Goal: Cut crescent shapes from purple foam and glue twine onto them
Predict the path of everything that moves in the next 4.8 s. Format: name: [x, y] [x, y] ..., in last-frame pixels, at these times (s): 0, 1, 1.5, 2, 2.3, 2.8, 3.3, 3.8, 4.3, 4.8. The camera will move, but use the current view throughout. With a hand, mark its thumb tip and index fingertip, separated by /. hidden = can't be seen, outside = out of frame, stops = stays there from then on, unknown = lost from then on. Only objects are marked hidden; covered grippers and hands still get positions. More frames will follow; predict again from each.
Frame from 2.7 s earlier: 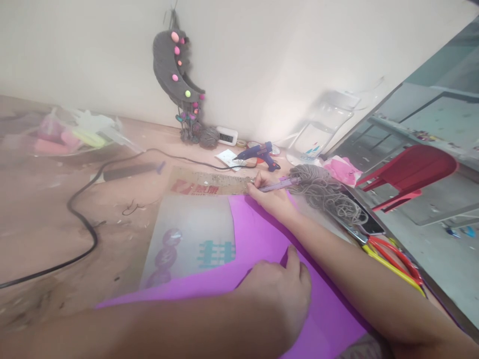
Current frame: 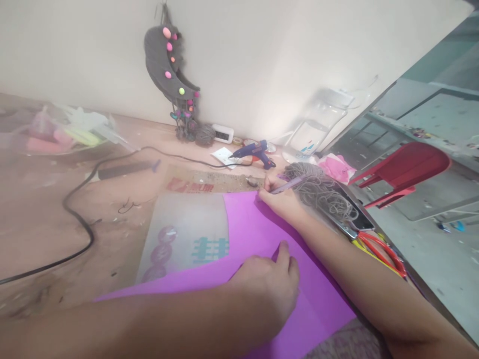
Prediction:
purple foam sheet: [254, 251] [253, 253] [253, 254] [253, 254] [253, 254] [253, 254] [253, 254] [246, 265] [244, 269] [241, 274]
lilac mechanical pencil: [284, 186] [288, 192] [291, 193] [291, 195] [292, 201] [293, 201] [300, 204] [293, 235] [272, 240] [271, 239]
left hand: [286, 298]/[288, 282] [284, 296]/[286, 265] [284, 297]/[289, 269] [281, 300]/[291, 272] [282, 300]/[290, 270] [281, 300]/[292, 268] [279, 302]/[292, 270] [294, 310]/[293, 311] unknown
right hand: [263, 192]/[272, 194] [262, 191]/[274, 196] [265, 194]/[277, 198] [266, 199]/[279, 202] [266, 206]/[279, 208] [267, 204]/[281, 207] [264, 204]/[280, 209] [249, 233]/[268, 236] [233, 242]/[251, 243] [230, 243]/[249, 243]

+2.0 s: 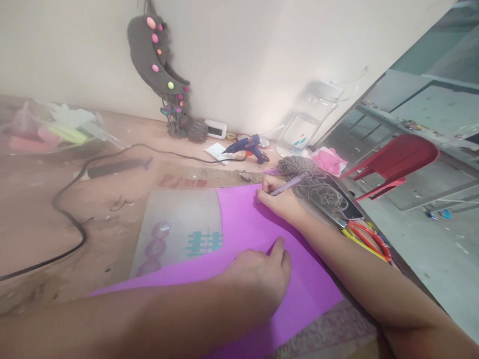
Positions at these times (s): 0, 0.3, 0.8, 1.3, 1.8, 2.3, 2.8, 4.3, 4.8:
purple foam sheet: [247, 246] [247, 246] [247, 246] [247, 246] [239, 256] [237, 260] [233, 264] stops
lilac mechanical pencil: [283, 187] [283, 194] [284, 193] [291, 196] [282, 225] [263, 231] [262, 230] [271, 228] [275, 227]
left hand: [274, 288]/[284, 261] [275, 287]/[283, 260] [274, 288]/[284, 257] [272, 289]/[284, 259] [285, 295]/[285, 296] unknown
right hand: [259, 192]/[271, 195] [258, 199]/[271, 201] [260, 197]/[272, 200] [256, 197]/[271, 202] [241, 225]/[259, 227] [225, 234]/[243, 235] [222, 236]/[241, 235] [238, 231]/[251, 233] [240, 230]/[255, 233]

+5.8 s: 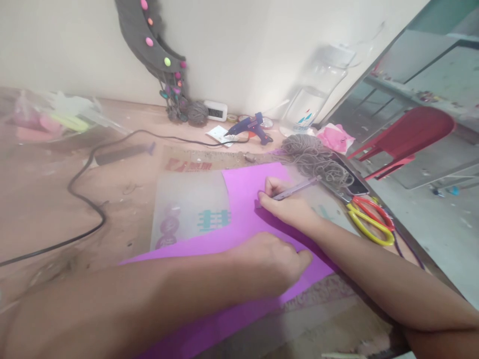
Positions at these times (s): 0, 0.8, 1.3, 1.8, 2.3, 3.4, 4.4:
lilac mechanical pencil: [292, 189] [306, 175] [263, 161] [294, 212] [292, 223] [295, 218] [291, 222]
small gray eraser: [249, 159] [249, 159] [248, 158] [262, 199] [260, 207] [261, 203] [254, 209]
left hand: [292, 266]/[292, 266] [292, 268]/[292, 265] [304, 266]/[296, 231] [304, 265]/[295, 232] [296, 264]/[290, 245] [300, 264]/[293, 236] [298, 264]/[286, 248]
right hand: [262, 197]/[273, 199] [274, 164]/[274, 171] [250, 159]/[250, 155] [263, 203]/[261, 203] [266, 206]/[259, 209] [268, 204]/[263, 207] [255, 213]/[251, 218]

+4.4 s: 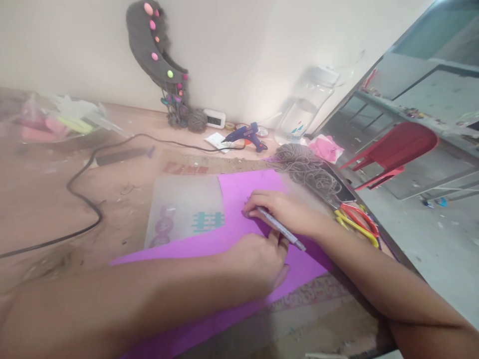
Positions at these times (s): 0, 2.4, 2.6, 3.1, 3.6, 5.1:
lilac mechanical pencil: [279, 225] [326, 138] [346, 141] [261, 212] [287, 179] [268, 209]
small gray eraser: [246, 212] [247, 208] [247, 208] [246, 204] [270, 178] [265, 179]
crumpled pink cloth: [326, 149] [318, 141] stops
left hand: [285, 266]/[276, 251] [272, 260]/[282, 237] [284, 268]/[286, 237] [292, 268]/[286, 235] [288, 271]/[286, 241] [281, 271]/[294, 263]
right hand: [247, 216]/[242, 220] [322, 130]/[327, 131] [329, 127]/[333, 135] [243, 209]/[246, 204] [272, 170]/[278, 175] [233, 213]/[248, 213]

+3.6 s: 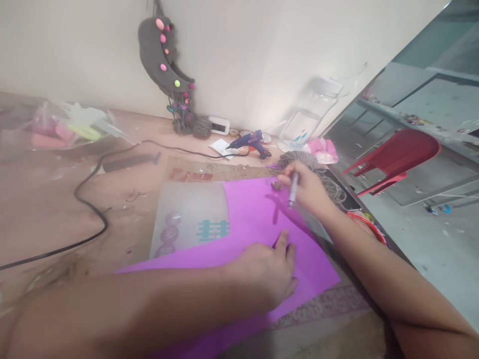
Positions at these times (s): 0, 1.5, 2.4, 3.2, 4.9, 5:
lilac mechanical pencil: [293, 187] [275, 218] [283, 215] [293, 193] [279, 244] [278, 245]
small gray eraser: [276, 185] [271, 188] [271, 188] [275, 185] [240, 228] [240, 227]
left hand: [296, 283]/[292, 251] [288, 283]/[301, 274] [288, 283]/[296, 278] [281, 286]/[299, 274] unknown
right hand: [278, 178]/[285, 183] [239, 222]/[255, 222] [246, 216]/[260, 219] [276, 185]/[276, 184] [246, 232]/[238, 235] [247, 231]/[239, 234]

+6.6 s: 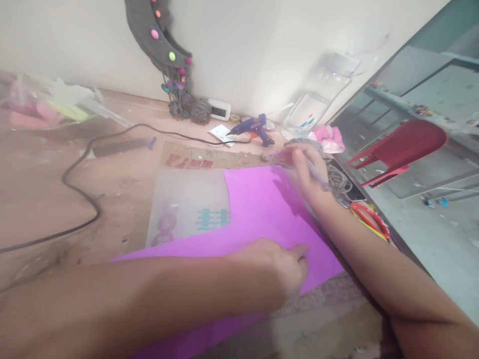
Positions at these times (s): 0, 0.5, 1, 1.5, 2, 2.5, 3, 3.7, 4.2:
lilac mechanical pencil: [314, 172] [289, 210] [272, 204] [273, 204] [275, 203] [273, 205] [272, 205] [276, 204] [276, 204]
right hand: [290, 153]/[282, 154] [240, 208]/[250, 206] [231, 211]/[250, 211] [233, 212]/[251, 211] [235, 210]/[252, 210] [233, 212]/[251, 212] [233, 213]/[250, 211] [239, 209]/[254, 210] [239, 210]/[255, 211]

